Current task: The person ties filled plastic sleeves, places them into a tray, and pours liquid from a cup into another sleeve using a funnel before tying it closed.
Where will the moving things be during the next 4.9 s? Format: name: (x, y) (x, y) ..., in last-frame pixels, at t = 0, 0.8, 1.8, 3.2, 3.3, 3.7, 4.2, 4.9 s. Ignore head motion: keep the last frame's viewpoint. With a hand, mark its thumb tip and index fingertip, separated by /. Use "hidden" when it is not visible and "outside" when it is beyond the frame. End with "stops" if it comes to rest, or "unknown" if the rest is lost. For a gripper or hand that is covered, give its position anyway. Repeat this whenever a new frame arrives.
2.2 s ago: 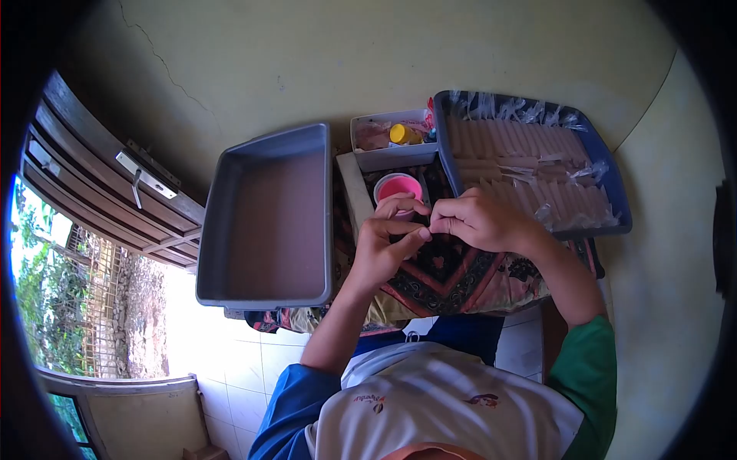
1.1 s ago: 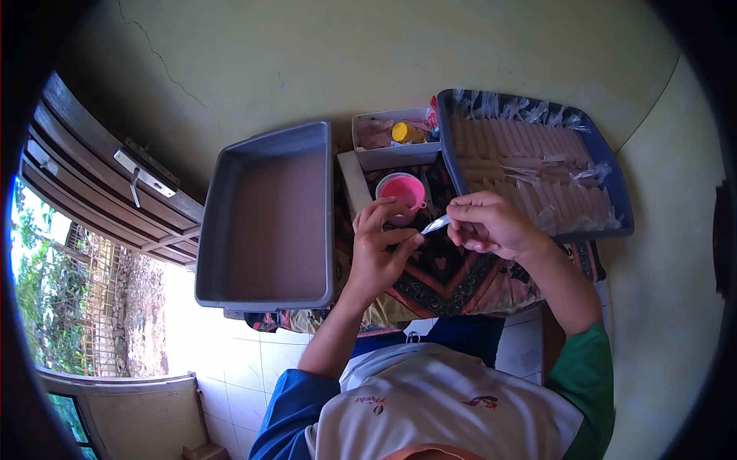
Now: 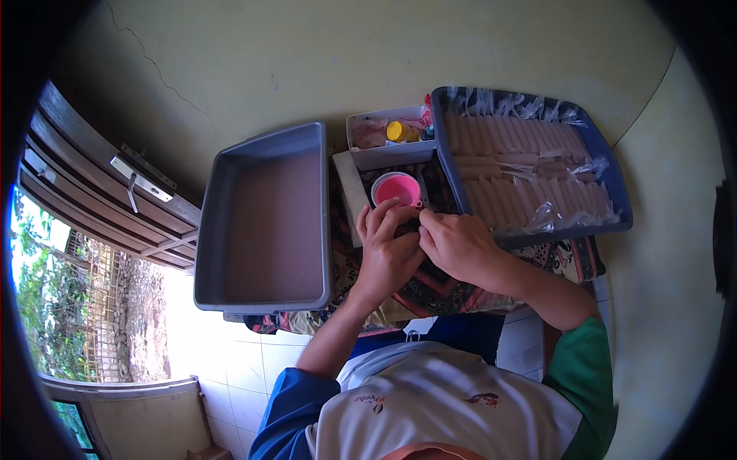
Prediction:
filled plastic sleeve: (413, 239) (410, 246) (416, 239) (422, 239) (422, 242) (421, 259) (422, 259) (398, 264)
left hand: (421, 247)/(418, 241) (405, 247)/(401, 239) (414, 236)/(410, 233) (420, 237)/(414, 233) (422, 239)/(416, 235) (417, 235)/(414, 234) (414, 240)/(414, 234) (395, 241)/(399, 230)
right hand: (424, 231)/(431, 227) (410, 236)/(412, 239) (424, 235)/(429, 233) (425, 241)/(433, 226) (428, 243)/(433, 231) (425, 239)/(436, 233) (425, 238)/(436, 240) (415, 257)/(417, 244)

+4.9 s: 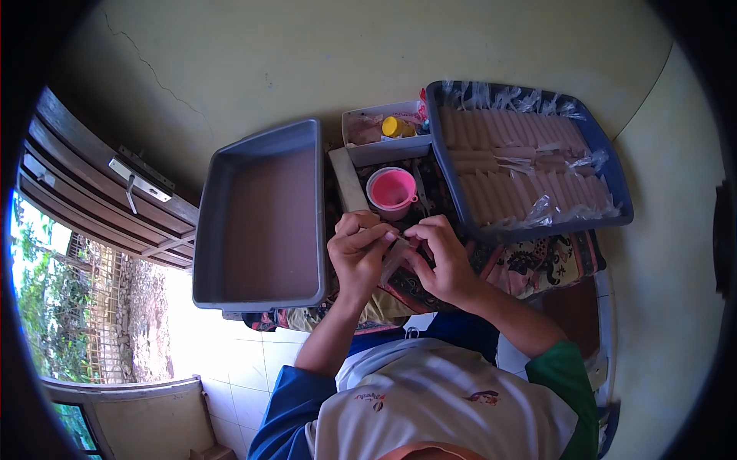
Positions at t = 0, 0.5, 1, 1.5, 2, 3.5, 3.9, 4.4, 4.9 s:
filled plastic sleeve: (393, 260) (403, 246) (401, 251) (406, 250) (406, 252) (402, 262) (433, 221) (458, 206) (534, 183)
left hand: (390, 236)/(393, 226) (411, 240)/(407, 227) (386, 226)/(398, 230) (403, 240)/(404, 237) (402, 242)/(403, 238) (392, 218)/(396, 212) (398, 218)/(401, 199) (439, 188)/(438, 167) (532, 166)/(523, 147)
right hand: (409, 252)/(411, 239) (410, 234)/(413, 230) (401, 259)/(416, 266) (413, 248)/(417, 236) (406, 248)/(409, 242) (402, 262)/(405, 243) (449, 227)/(462, 206) (491, 230)/(483, 216) (531, 181)/(529, 155)

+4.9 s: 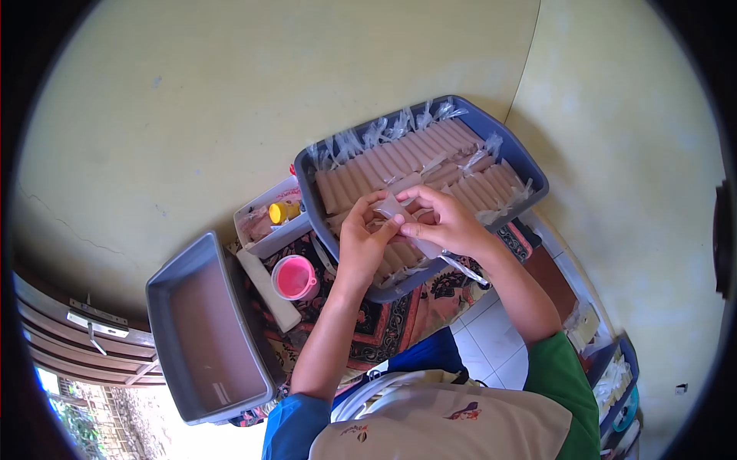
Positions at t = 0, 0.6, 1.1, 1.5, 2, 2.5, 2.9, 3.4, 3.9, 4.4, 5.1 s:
filled plastic sleeve: (410, 228) (403, 168) (403, 192) (401, 194) (406, 193) (408, 193) (405, 195) (407, 191) (407, 190) (397, 197) (402, 194)
left hand: (400, 214)/(389, 194) (383, 157)/(382, 152) (385, 184)/(388, 176) (384, 195)/(384, 189) (387, 205)/(386, 193) (388, 202)/(390, 195) (393, 211)/(388, 196) (390, 211)/(384, 196) (391, 201)/(385, 189) (371, 210)/(367, 205) (316, 316)/(304, 298)
right hand: (403, 229)/(398, 200) (424, 171)/(412, 157) (416, 191)/(405, 181) (416, 196)/(407, 186) (425, 182)/(414, 175) (425, 192)/(417, 181) (424, 190)/(415, 183) (421, 180)/(417, 171) (422, 173)/(418, 167) (415, 183)/(417, 177) (331, 328)/(320, 319)

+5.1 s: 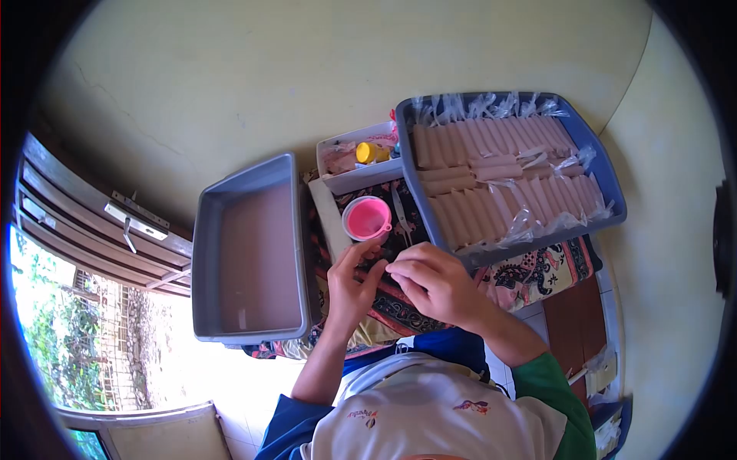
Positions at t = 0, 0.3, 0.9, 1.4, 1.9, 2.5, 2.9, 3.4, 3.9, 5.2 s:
clear plastic sleeve: hidden hidden hidden hidden (333, 243) (333, 251) (355, 263) (373, 285) (362, 282) (363, 262)
pink funnel: (368, 219) (368, 219) (368, 219) (368, 219) (368, 219) (368, 219) (368, 219) (368, 219) (366, 218) (387, 195)
left hand: (382, 263)/(377, 240) (353, 288)/(346, 267) (349, 289)/(342, 269) (353, 284)/(348, 265) (356, 275)/(347, 252) (357, 270)/(345, 248) (344, 263)/(338, 247) (369, 286)/(364, 271) (358, 274)/(355, 270) (357, 250)/(353, 246)
right hand: (400, 277)/(393, 264) (366, 271)/(360, 263) (354, 260)/(352, 256) (354, 256)/(351, 250) (354, 260)/(350, 252) (351, 273)/(348, 266) (383, 253)/(383, 249) (381, 277)/(378, 275) (377, 242)/(367, 227) (414, 211)/(402, 202)

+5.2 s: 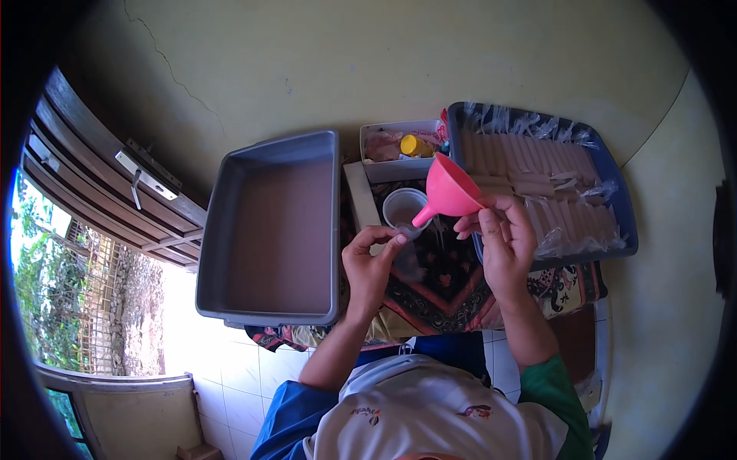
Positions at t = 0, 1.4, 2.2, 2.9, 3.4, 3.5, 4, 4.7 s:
clear plastic sleeve: (407, 253) (400, 275) (395, 290) (397, 299) (409, 276) (411, 272) (411, 254) (412, 252)
pink funnel: (449, 190) (408, 219) (384, 238) (392, 251) (413, 212) (414, 206) (411, 189) (413, 182)
translucent plastic cup: (405, 210) hidden (409, 209) (412, 189) (424, 140) (425, 134) (422, 123) (425, 113)
left hand: (402, 240)/(398, 235) (409, 250)/(406, 237) (394, 265)/(392, 252) (396, 277)/(395, 265) (416, 244)/(414, 230) (419, 240)/(415, 225) (418, 226)/(414, 208) (422, 220)/(417, 202)
right hand: (487, 210)/(475, 198) (430, 240)/(424, 234) (422, 216)/(425, 239) (430, 203)/(425, 220) (452, 153)/(454, 181) (454, 147)/(457, 176) (452, 135)/(471, 168) (461, 127)/(474, 160)

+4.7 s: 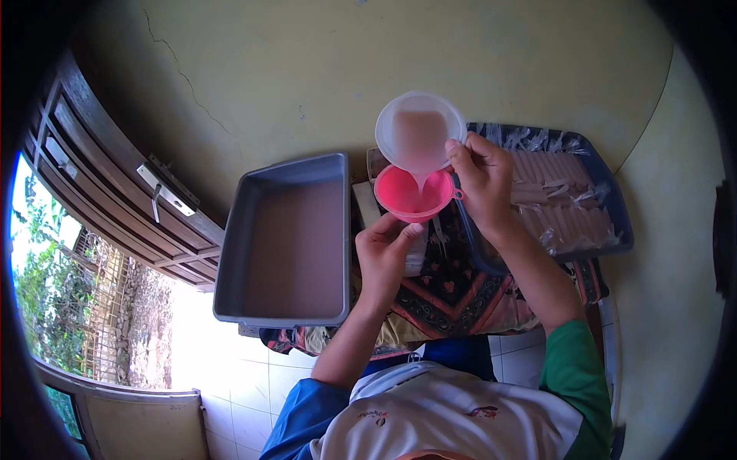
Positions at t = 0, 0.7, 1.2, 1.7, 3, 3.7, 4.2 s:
clear plastic sleeve: (415, 252) (415, 253) (412, 252) (413, 252) (399, 253) stops
pink funnel: (413, 192) (413, 193) (410, 194) (411, 196) (386, 198) (389, 202) (422, 181)
translucent plastic cup: (420, 132) (421, 133) (428, 131) (423, 140) (425, 172) (418, 221) (410, 220)
left hand: (422, 223)/(417, 209) (421, 225)/(416, 210) (418, 227)/(415, 213) (419, 228)/(415, 214) (399, 228)/(395, 215) (399, 231)/(396, 218) (389, 230)/(389, 224)
right hand: (448, 141)/(462, 168) (447, 143)/(461, 171) (455, 141)/(459, 169) (447, 150)/(457, 177) (442, 184)/(440, 208) (422, 239)/(428, 249) (431, 205)/(441, 192)

